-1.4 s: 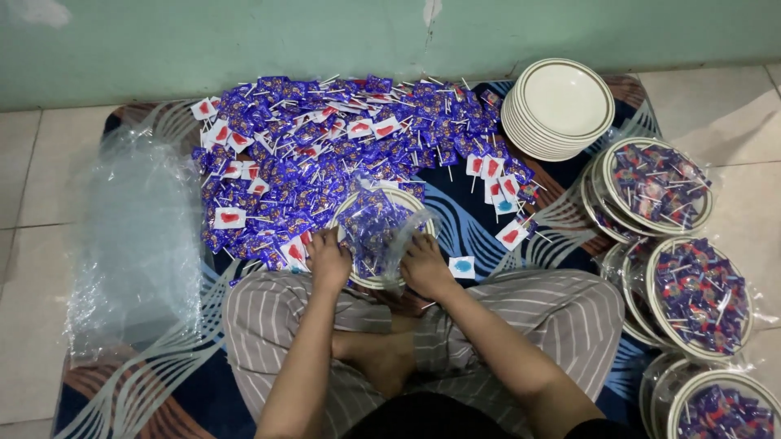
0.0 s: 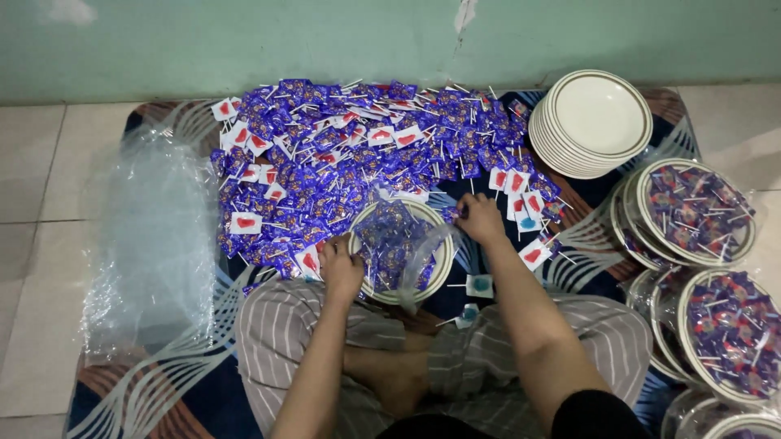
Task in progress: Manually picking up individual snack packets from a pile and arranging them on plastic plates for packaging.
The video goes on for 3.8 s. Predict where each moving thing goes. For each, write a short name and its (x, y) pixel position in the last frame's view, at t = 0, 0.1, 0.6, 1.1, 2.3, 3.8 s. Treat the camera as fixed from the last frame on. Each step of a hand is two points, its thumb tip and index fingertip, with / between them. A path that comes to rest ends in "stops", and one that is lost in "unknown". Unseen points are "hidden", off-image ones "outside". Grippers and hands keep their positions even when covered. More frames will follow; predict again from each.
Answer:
plate of lollipops in a clear plastic bag: (402, 251) (400, 251) (400, 246) (401, 242) stops
purple-wrapped lollipop: (451, 215) (463, 221) (440, 266) hidden hidden hidden
left hand: (355, 257)/(350, 236) (355, 257)/(349, 236) (359, 261)/(347, 243) (355, 266)/(344, 239) (368, 252)/(365, 249) (354, 256)/(355, 258)
right hand: (457, 221)/(459, 210) (462, 229)/(470, 215) (444, 280)/(449, 259) (456, 250)/(456, 216) (458, 252)/(453, 240) (481, 224)/(479, 229)

